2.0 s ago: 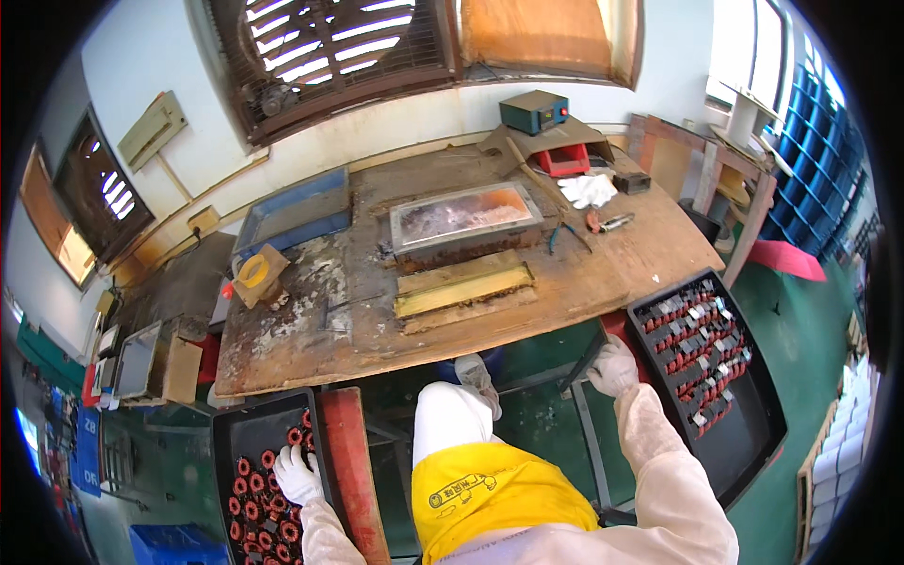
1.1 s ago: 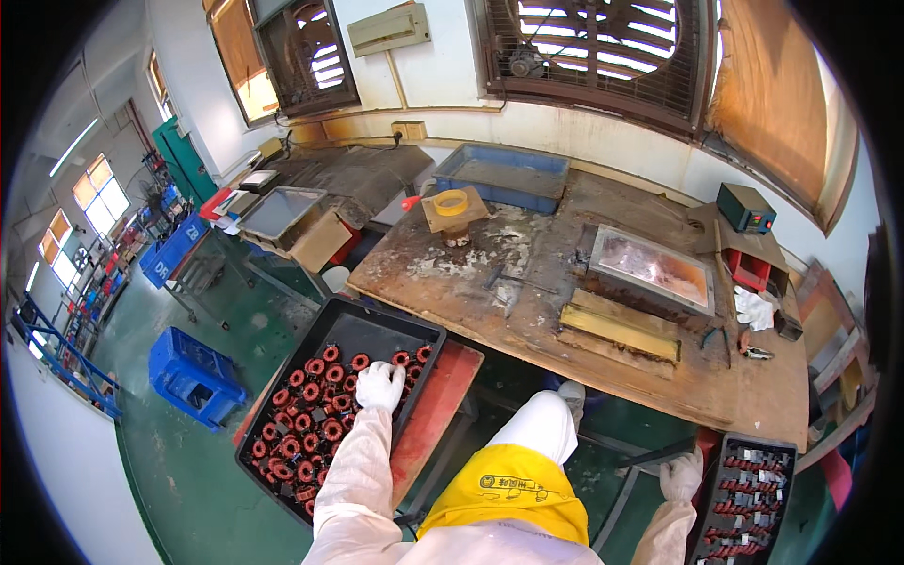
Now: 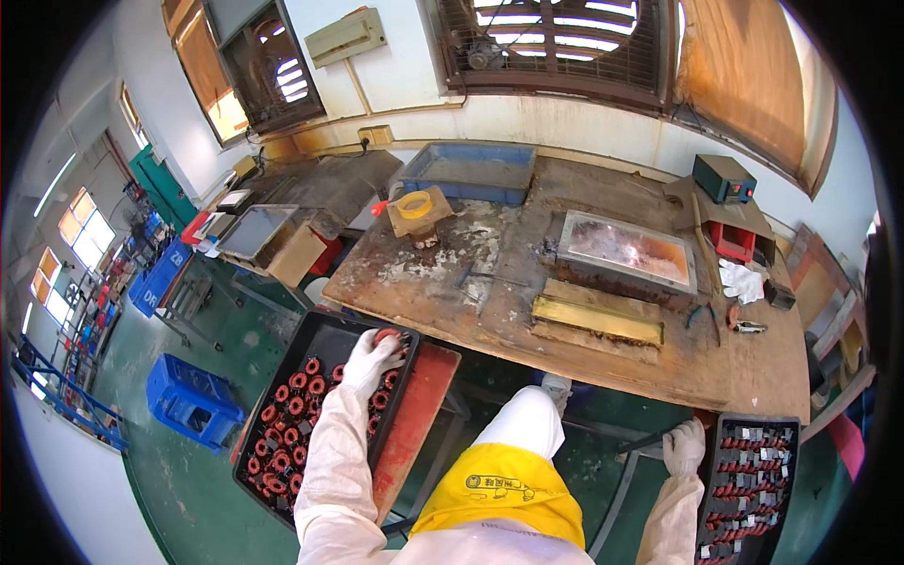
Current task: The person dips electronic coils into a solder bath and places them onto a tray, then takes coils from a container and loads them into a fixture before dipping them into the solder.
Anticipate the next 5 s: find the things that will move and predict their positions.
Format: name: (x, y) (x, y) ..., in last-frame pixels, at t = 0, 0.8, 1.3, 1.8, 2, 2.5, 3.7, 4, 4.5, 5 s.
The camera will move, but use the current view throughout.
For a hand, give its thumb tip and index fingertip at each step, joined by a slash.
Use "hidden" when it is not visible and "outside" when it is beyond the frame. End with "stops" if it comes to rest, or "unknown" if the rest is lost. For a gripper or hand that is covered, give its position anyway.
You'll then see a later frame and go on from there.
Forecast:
red toroidal coil: (387, 339) (631, 322) (637, 322) stops
red toroidal coil: hidden hidden hidden hidden hidden (380, 366) (528, 302) (590, 305) (622, 321) (632, 323)
left hand: (394, 337)/(393, 331) (623, 320)/(632, 315) (637, 326)/(645, 319) (395, 350)/(387, 332) (395, 379)/(381, 363) (390, 365)/(370, 361) (526, 313)/(524, 292) (581, 307)/(592, 296) (613, 318)/(627, 314) (626, 333)/(630, 312)

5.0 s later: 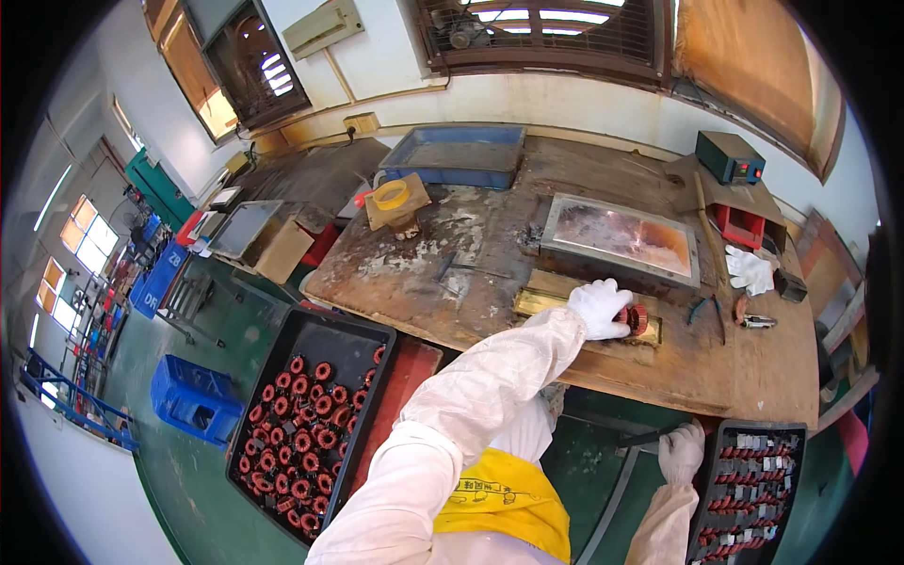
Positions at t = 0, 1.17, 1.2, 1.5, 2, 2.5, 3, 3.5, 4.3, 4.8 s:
red toroidal coil: hidden hidden hidden hidden hidden (316, 375) (489, 307) (592, 313) (595, 312) (626, 318)
left hand: (619, 329)/(624, 305) (340, 398)/(324, 381) (338, 403)/(321, 387) (339, 406)/(320, 393) (342, 413)/(319, 397) (323, 376)/(316, 371) (489, 319)/(488, 297) (583, 307)/(597, 302) (592, 325)/(601, 300) (619, 333)/(626, 309)

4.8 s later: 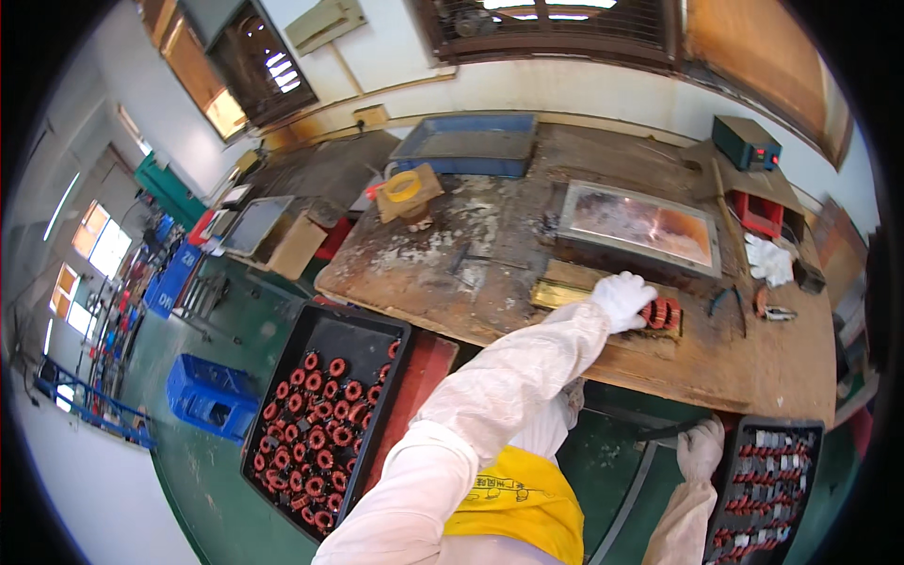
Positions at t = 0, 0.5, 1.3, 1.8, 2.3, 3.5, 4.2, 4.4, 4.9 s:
red toroidal coil: hidden hidden hidden (337, 356) (543, 302) (618, 308) stops
dark flat metal bar: (664, 432) (660, 433) (662, 433) (660, 434) (662, 434) (662, 435) (665, 449) (666, 452) hidden
left hand: (638, 324)/(645, 299) (446, 332)/(442, 308) (368, 415)/(353, 400) (346, 350)/(347, 338) (534, 309)/(541, 288) (361, 365)/(349, 349) (361, 380)/(358, 386) (378, 373)/(367, 367) (375, 383)/(366, 379)

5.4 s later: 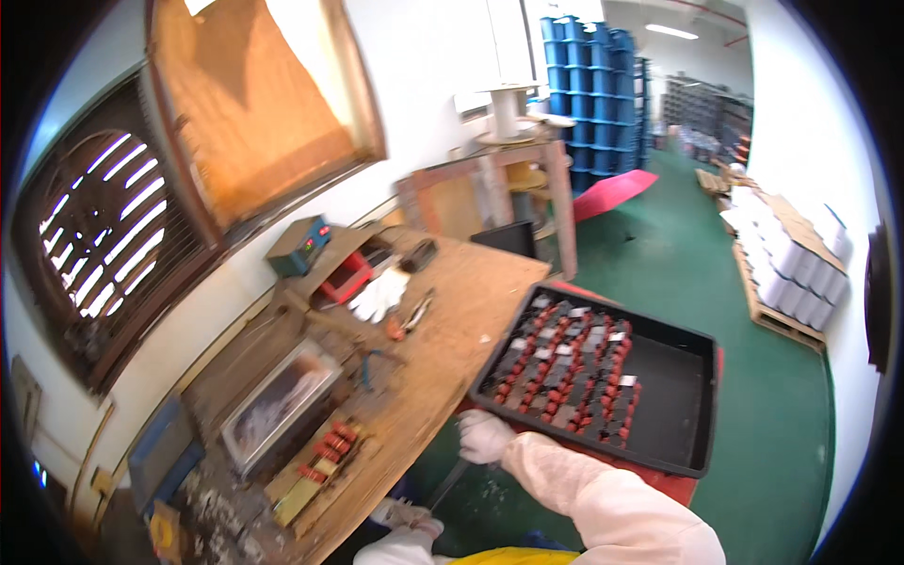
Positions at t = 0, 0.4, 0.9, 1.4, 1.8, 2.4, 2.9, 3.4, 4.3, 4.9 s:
red toroidal coil: hidden outside (294, 496) (303, 491) (301, 485) (310, 473) stops
red toroidal coil: hidden hidden hidden hidden hidden hidden hidden hidden outside (303, 488)
left hand: outside outside (292, 506)/(284, 490) (296, 489)/(297, 474) (317, 491)/(295, 473) (301, 508)/(258, 493) outside outside outside (289, 494)/(290, 478)

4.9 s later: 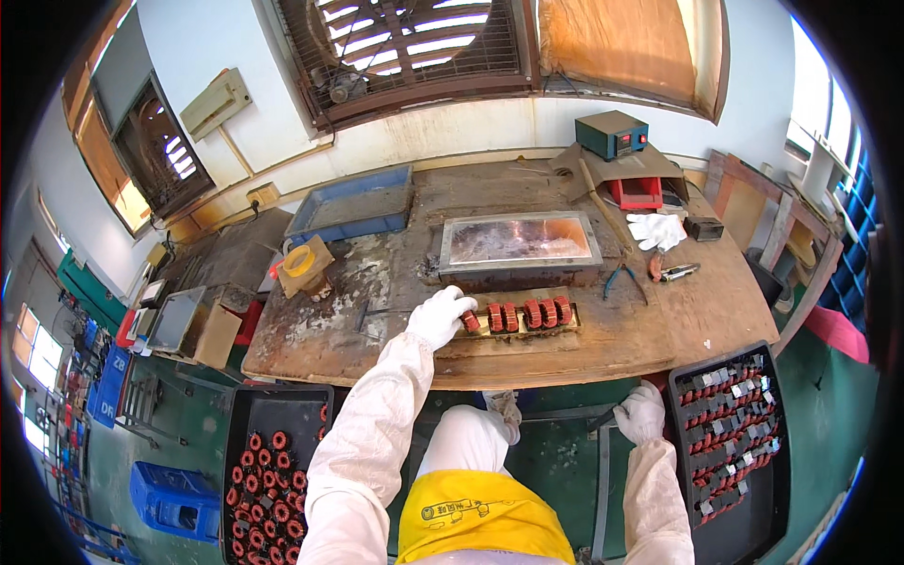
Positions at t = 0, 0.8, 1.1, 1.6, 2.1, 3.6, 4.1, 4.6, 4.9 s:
red toroidal coil: (470, 322) (483, 317) (492, 316) stops
red toroidal coil: hidden hidden hidden hidden hidden (298, 432) (379, 344) (470, 320) (472, 321)
left hand: (458, 318)/(473, 307) (486, 332)/(484, 305) (495, 331)/(494, 301) (323, 396)/(301, 384) (302, 451)/(293, 451) (301, 422)/(300, 426) (379, 354)/(371, 332) (460, 315)/(474, 308) (450, 320)/(461, 301)

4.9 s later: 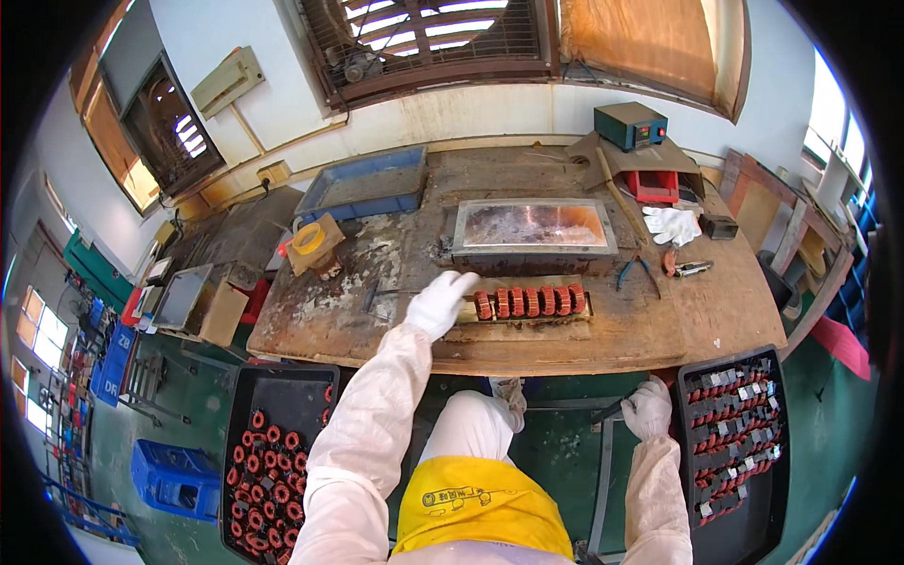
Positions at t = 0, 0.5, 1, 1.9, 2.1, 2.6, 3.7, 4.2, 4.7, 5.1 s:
red toroidal coil: hidden hidden (320, 435) (410, 322) (444, 309) (459, 310) hidden (453, 299) stops
left hand: (462, 303)/(474, 284) (322, 441)/(312, 433) (329, 440)/(316, 430) (411, 332)/(403, 316) (439, 315)/(440, 296) (451, 303)/(467, 293) (483, 316)/(480, 286) (516, 316)/(513, 288) (521, 317)/(517, 280) (547, 317)/(542, 288)

